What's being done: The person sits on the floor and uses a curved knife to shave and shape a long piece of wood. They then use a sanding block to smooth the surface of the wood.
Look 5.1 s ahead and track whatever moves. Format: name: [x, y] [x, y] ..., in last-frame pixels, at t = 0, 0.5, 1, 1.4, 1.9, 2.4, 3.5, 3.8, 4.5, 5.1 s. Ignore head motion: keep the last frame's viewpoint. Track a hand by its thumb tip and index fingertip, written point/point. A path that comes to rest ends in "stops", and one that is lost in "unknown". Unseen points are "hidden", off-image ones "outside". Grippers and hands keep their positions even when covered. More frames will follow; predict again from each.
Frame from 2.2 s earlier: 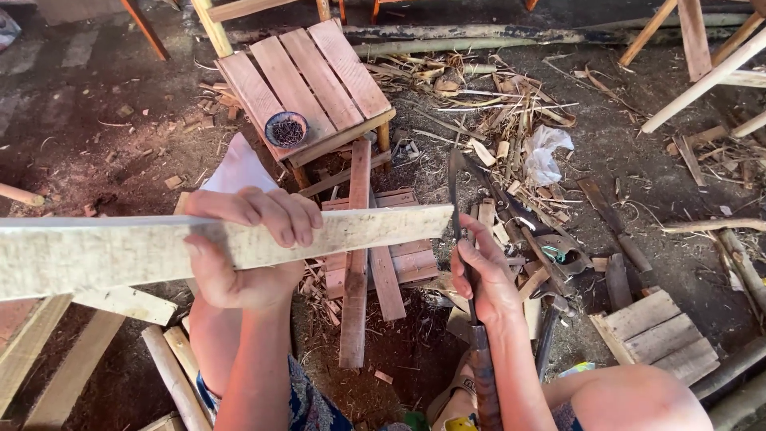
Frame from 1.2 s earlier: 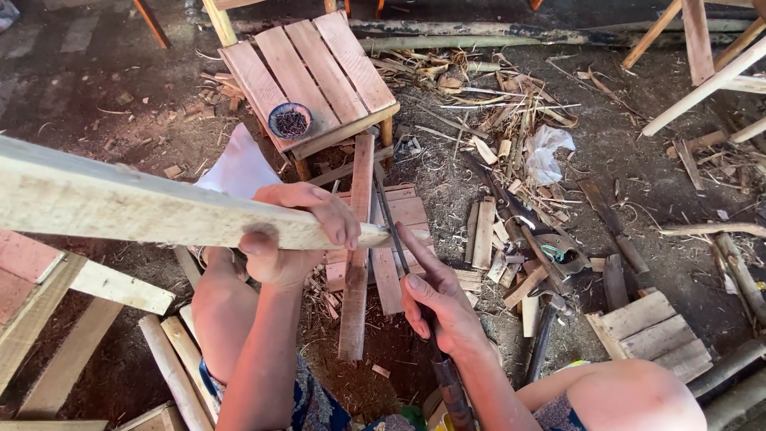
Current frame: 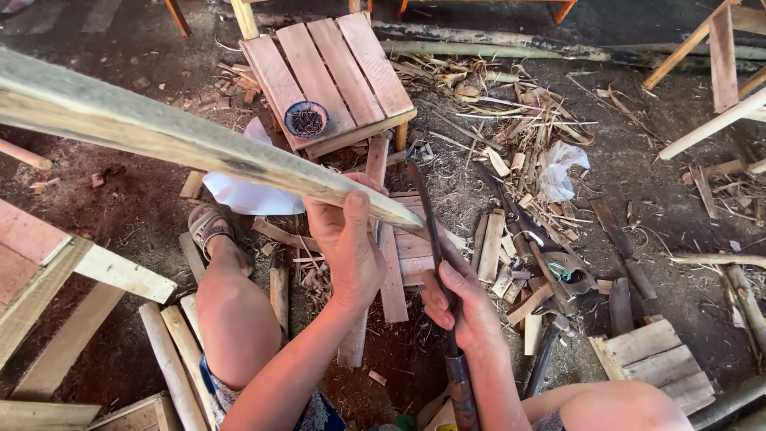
long pale wooden slat: [233, 156] [275, 122] [295, 163] [372, 164] [316, 138] [287, 152] [301, 174] [312, 181] [350, 188] [361, 182]
curved knife with long handle: [448, 317] [475, 313] [474, 309] [484, 314] [457, 324] [428, 332] [440, 320] [444, 321] [447, 314] [442, 314]
left hand: [354, 190]/[343, 185] [336, 162]/[332, 142] [324, 163]/[348, 147] [374, 175]/[348, 135] [345, 163]/[337, 142] [350, 179]/[347, 167] [348, 186]/[370, 188] [371, 200]/[390, 201] [414, 214]/[402, 198] [421, 224]/[405, 223]
right hand: [444, 265]/[429, 225] [483, 262]/[458, 228] [482, 267]/[452, 233] [492, 273]/[464, 236] [455, 274]/[434, 240] [415, 283]/[413, 228] [426, 271]/[427, 218] [434, 268]/[429, 219] [430, 245]/[433, 212] [441, 250]/[412, 236]

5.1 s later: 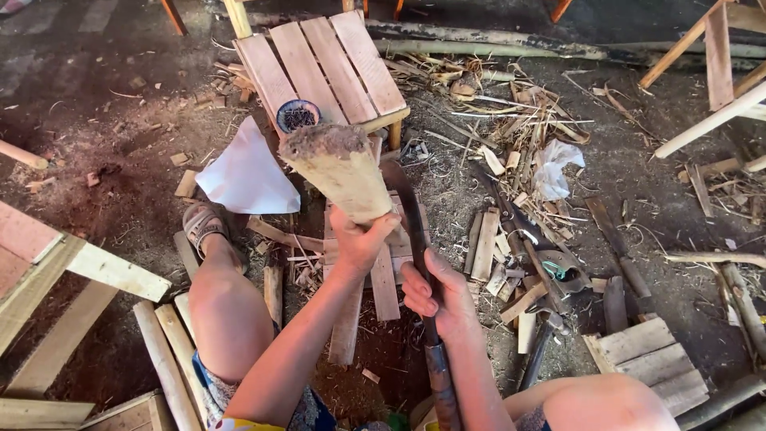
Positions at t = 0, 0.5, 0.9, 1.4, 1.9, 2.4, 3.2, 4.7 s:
long pale wooden slat: [349, 180] [332, 165] [268, 186] [258, 180] [256, 188] [261, 186] [261, 187] [253, 190]
curved knife with long handle: [429, 311] [432, 315] [397, 311] [361, 295] [366, 297] [366, 299] [378, 297] [397, 312]
left hand: [409, 222]/[393, 220] [377, 199]/[367, 193] [248, 165]/[264, 156] [238, 169]/[261, 164] [221, 170]/[235, 162] [237, 175]/[250, 166] [226, 179]/[242, 167] [238, 194]/[263, 180]
right hand: [428, 248]/[400, 234] [421, 249]/[413, 233] [380, 258]/[367, 272] [340, 267]/[334, 275] [340, 257]/[342, 266] [343, 259]/[342, 279] [354, 251]/[354, 268] [379, 256]/[372, 224]

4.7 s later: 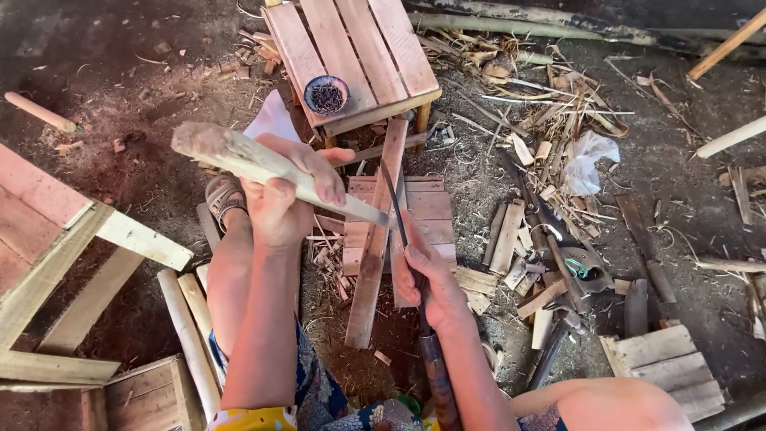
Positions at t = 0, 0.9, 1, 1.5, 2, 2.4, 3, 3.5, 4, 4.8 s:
long pale wooden slat: [291, 177] [301, 176] [302, 176] [308, 153] [262, 131] [206, 140] [205, 162] [242, 175] [234, 152] [297, 213]
curved knife with long handle: [423, 305] [423, 305] [421, 304] [499, 331] [466, 329] [476, 373] [624, 327] [540, 377] stops
reddish-brown sandpaper piece: [468, 321] [468, 321] [468, 321] [468, 321] [468, 321] [468, 321] [468, 321] [468, 321] [468, 321] [473, 300]
left hand: [276, 181]/[300, 166] [301, 194]/[328, 177] [313, 197]/[336, 178] [337, 147]/[328, 123] [351, 153]/[350, 150] [208, 158]/[265, 136] [183, 184]/[235, 135] [202, 183]/[249, 139] [210, 168]/[286, 133] [228, 170]/[313, 156]
right hand: [408, 247]/[401, 213] [408, 249]/[400, 218] [407, 251]/[404, 223] [501, 259]/[518, 246] [460, 257]/[467, 244] [504, 279]/[509, 246] [616, 384]/[617, 341] [629, 358]/[591, 338] [486, 293]/[487, 274] [467, 307]/[480, 288]

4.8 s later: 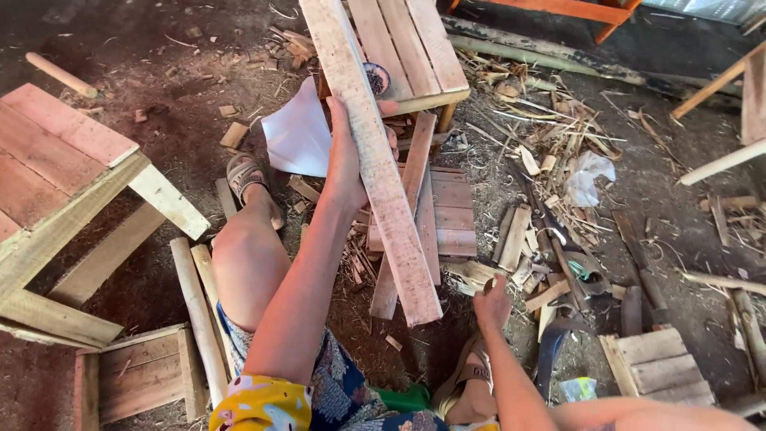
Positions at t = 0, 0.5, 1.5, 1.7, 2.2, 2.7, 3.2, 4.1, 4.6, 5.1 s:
long pale wooden slat: [373, 156] [352, 184] [373, 172] [377, 178] [367, 168] [423, 166] [438, 170] [468, 152] [472, 151] [452, 165]
reddish-brown sandpaper piece: [488, 287] [501, 241] [714, 190] [738, 191] [615, 130] [517, 97] [501, 98] [547, 105] [545, 102] [569, 84]
left hand: [326, 103]/[393, 107] [340, 110]/[367, 118] [388, 108]/[411, 115] [405, 111]/[427, 120] [411, 102]/[432, 117] [449, 119]/[453, 107] [462, 125]/[466, 116] [481, 133]/[476, 105] [485, 128]/[479, 109] [467, 135]/[482, 127]
right hand: [481, 296]/[494, 279] [516, 238]/[521, 232] [714, 196]/[710, 189] [743, 195]/[735, 188] [602, 129]/[587, 125] [504, 114]/[498, 78] [499, 117]/[489, 90] [531, 111]/[519, 115] [522, 107]/[514, 116] [582, 98]/[552, 95]

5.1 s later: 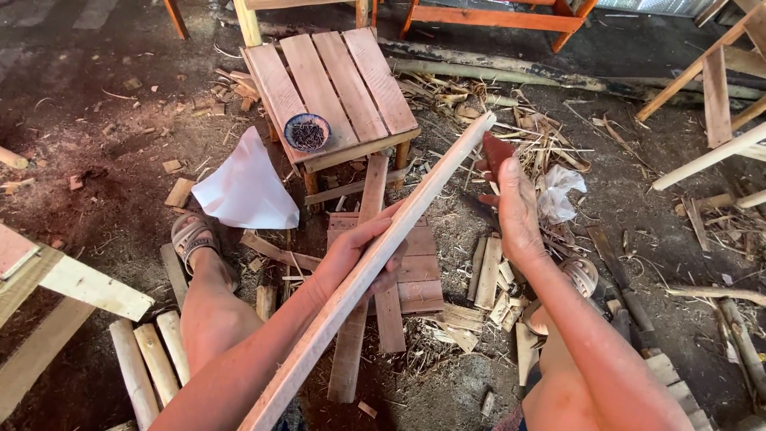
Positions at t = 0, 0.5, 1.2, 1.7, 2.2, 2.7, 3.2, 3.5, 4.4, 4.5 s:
long pale wooden slat: [381, 251] [391, 261] [384, 275] [378, 275] [366, 277] [369, 279] [378, 273] [370, 254] [392, 257] [397, 252]
reddish-brown sandpaper piece: [497, 157] [488, 161] [493, 163] [487, 158] [442, 184] [474, 171] [507, 162] [475, 171] [440, 198] [456, 180]
left hand: [391, 220]/[413, 200] [401, 245]/[421, 215] [398, 266]/[425, 230] [394, 244]/[424, 250] [388, 224]/[416, 251] [396, 236]/[413, 253] [396, 227]/[410, 218] [380, 206]/[382, 185] [404, 224]/[396, 196] [410, 235]/[402, 206]
right hand: [518, 162]/[491, 151] [492, 170]/[492, 140] [508, 179]/[495, 152] [496, 175]/[487, 145] [458, 193]/[437, 173] [481, 172]/[463, 157] [515, 175]/[509, 143] [466, 179]/[454, 187] [401, 209]/[410, 194] [415, 192]/[427, 180]

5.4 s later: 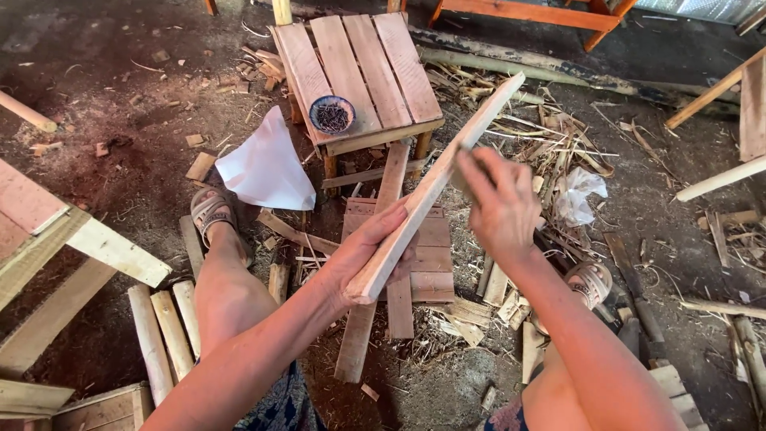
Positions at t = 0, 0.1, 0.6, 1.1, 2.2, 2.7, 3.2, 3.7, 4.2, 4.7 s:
long pale wooden slat: [433, 186] [436, 181] [439, 168] [437, 157] [455, 158] [438, 159] [452, 158] [456, 158] [439, 158] [451, 160]
reddish-brown sandpaper piece: [462, 171] [468, 170] [506, 169] [487, 169] [494, 169] [500, 168] [503, 168] [503, 166] [502, 169] [494, 168]
left hand: [403, 210]/[418, 198] [404, 208]/[422, 196] [419, 227]/[417, 184] [428, 249]/[409, 178] [429, 258]/[423, 185] [425, 245]/[411, 174] [426, 257]/[418, 184] [426, 259]/[420, 187] [424, 248]/[413, 174] [423, 258]/[417, 185]
right hand: [478, 175]/[461, 157] [480, 173]/[469, 150] [493, 165]/[488, 160] [449, 183]/[464, 164] [452, 188]/[473, 174] [471, 174]/[476, 164] [461, 176]/[474, 164] [454, 185]/[479, 171] [467, 181]/[475, 157] [459, 184]/[471, 173]

